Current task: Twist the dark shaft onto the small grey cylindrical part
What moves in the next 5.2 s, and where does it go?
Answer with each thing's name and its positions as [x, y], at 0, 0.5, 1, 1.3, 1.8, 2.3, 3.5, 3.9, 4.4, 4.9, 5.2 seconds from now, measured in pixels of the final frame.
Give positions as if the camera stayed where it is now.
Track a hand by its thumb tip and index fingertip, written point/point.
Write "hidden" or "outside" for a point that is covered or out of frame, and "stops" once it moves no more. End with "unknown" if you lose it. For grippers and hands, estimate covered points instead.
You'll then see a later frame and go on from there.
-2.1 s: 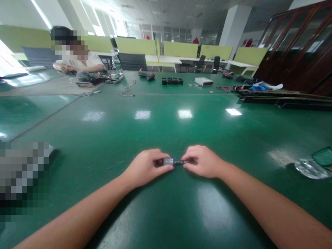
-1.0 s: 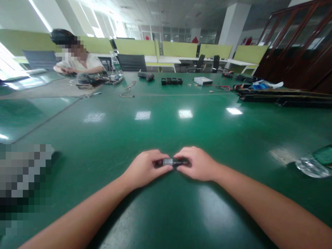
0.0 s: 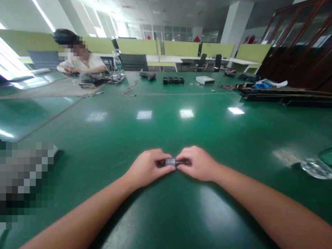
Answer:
right hand: [178, 168]/[176, 164] [179, 167]/[177, 166] [180, 167]/[178, 166] [180, 167]/[178, 166] [180, 167]/[178, 166] [181, 167]/[180, 166] [188, 167]/[186, 166] [189, 167]/[188, 166] [192, 166]/[191, 165] [194, 166]/[194, 165] [190, 167]/[190, 165]

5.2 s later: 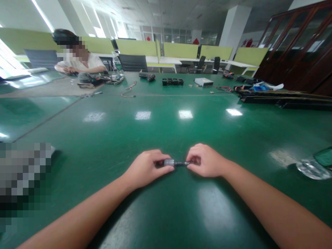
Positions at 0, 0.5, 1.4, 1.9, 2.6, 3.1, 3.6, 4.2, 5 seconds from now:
right hand: [189, 167]/[188, 166] [183, 167]/[175, 157] [176, 169]/[175, 163] [178, 166]/[176, 165] [178, 168]/[177, 166] [179, 168]/[177, 166] [179, 168]/[179, 166] [180, 168]/[181, 167] [185, 168]/[185, 166]

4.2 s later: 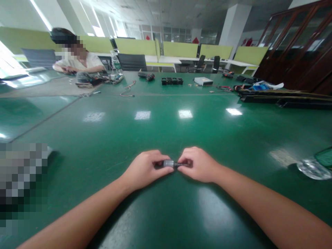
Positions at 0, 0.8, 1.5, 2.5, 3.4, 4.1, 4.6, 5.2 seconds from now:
right hand: [180, 168]/[181, 167] [184, 168]/[184, 167] [185, 169]/[185, 167] [192, 167]/[193, 166] [185, 168]/[177, 157] [177, 169]/[176, 165] [178, 168]/[176, 166] [180, 168]/[177, 167]

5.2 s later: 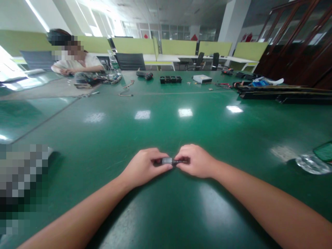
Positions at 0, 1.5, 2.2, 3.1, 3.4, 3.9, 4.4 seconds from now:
right hand: [178, 165]/[175, 164] [179, 166]/[179, 165] [183, 165]/[183, 164] [190, 163]/[190, 163] [190, 164]/[189, 163] [186, 164]/[178, 154] [180, 164]/[180, 161]

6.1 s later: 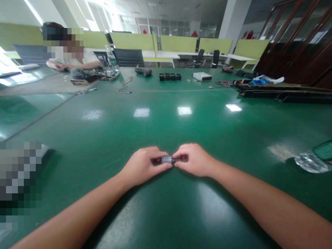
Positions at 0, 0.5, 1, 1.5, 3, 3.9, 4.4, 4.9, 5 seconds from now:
right hand: [175, 164]/[172, 162] [175, 164]/[173, 163] [176, 164]/[174, 164] [177, 165]/[174, 164] [183, 163]/[182, 161] [189, 161]/[189, 160] [188, 162]/[188, 161] [180, 164]/[172, 156] [180, 164]/[172, 154]

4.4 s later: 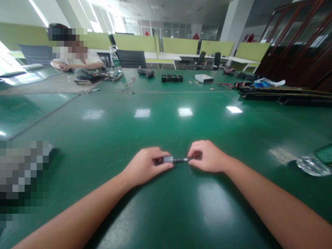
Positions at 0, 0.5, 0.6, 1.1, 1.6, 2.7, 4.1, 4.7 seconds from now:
right hand: [191, 163]/[191, 161] [183, 164]/[175, 157] [183, 164]/[175, 154] [181, 166]/[176, 160] [178, 164]/[177, 162] [178, 165]/[177, 163] [181, 165]/[181, 164] [184, 165]/[185, 163]

